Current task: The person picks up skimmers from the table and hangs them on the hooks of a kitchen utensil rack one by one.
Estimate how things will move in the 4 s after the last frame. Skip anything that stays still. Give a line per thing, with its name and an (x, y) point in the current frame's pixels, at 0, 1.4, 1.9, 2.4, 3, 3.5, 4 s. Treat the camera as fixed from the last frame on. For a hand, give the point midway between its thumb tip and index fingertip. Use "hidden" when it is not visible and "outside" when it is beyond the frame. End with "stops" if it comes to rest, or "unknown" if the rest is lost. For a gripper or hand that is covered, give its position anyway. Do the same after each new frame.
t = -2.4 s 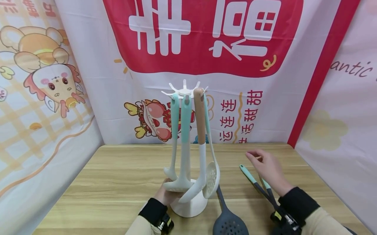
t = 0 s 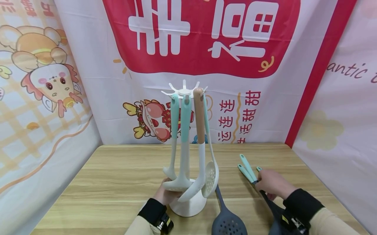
small dark skimmer with mint handle: (257, 185) (241, 156) (240, 153) (235, 144) (229, 132) (228, 130) (226, 131)
right hand: (255, 187) (234, 154) (233, 151) (228, 144) (224, 132) (222, 131) (220, 134)

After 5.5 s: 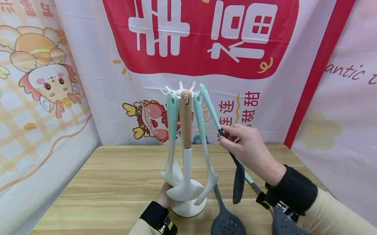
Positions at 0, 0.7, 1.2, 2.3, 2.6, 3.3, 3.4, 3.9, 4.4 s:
small dark skimmer with mint handle: (222, 134) (216, 138) (212, 137) stops
medium dark skimmer with mint handle: (255, 187) (255, 187) (255, 187) (255, 187) (255, 187) (257, 187) (258, 188) (255, 159) (248, 135)
left hand: (179, 186) (181, 188) (181, 188) (185, 191) (191, 194) (184, 196) (182, 194) (183, 192) (187, 194)
right hand: (216, 135) (210, 138) (207, 138) (217, 142) (240, 154) (257, 193) (257, 196) (254, 169) (243, 146)

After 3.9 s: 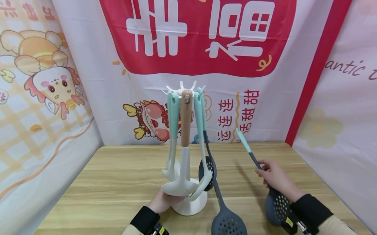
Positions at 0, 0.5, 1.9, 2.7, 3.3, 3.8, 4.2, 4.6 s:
medium dark skimmer with mint handle: (253, 157) (243, 132) (226, 120) (225, 118) (226, 120) stops
right hand: (253, 167) (240, 143) (226, 131) (226, 128) (227, 130) (226, 129) (225, 131) (222, 129)

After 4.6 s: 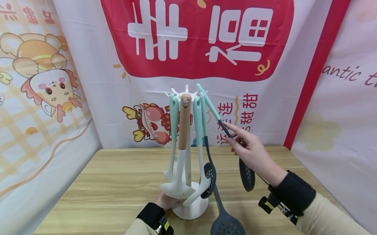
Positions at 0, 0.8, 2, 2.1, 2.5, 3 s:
medium dark skimmer with mint handle: (223, 125) (223, 124) (211, 133) (210, 133) (208, 134) (205, 134)
right hand: (222, 132) (224, 130) (210, 140) (209, 140) (206, 139) (203, 141)

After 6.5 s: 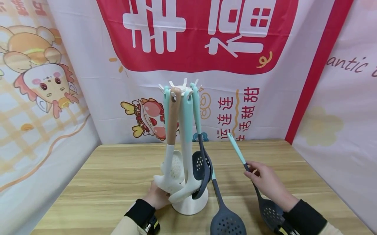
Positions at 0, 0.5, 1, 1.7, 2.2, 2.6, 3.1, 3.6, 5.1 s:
large dark skimmer with mint handle: (248, 169) (244, 165) (239, 159) (239, 160) (235, 157) (235, 147) (233, 131) (232, 123) (226, 116)
left hand: (173, 192) (185, 203) (184, 203) (188, 198) (187, 199) (187, 200) (186, 201) (185, 200) (183, 199)
right hand: (241, 168) (237, 165) (232, 158) (231, 159) (228, 156) (227, 146) (225, 131) (224, 123) (219, 115)

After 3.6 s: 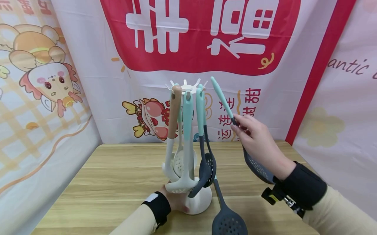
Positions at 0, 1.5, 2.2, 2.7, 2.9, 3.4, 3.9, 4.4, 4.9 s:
large dark skimmer with mint handle: (236, 123) (229, 116) (224, 122) (216, 126) (214, 127) (211, 126) (208, 126) stops
right hand: (227, 123) (222, 116) (217, 121) (210, 125) (208, 126) (204, 127) (202, 125) (200, 124) (206, 138)

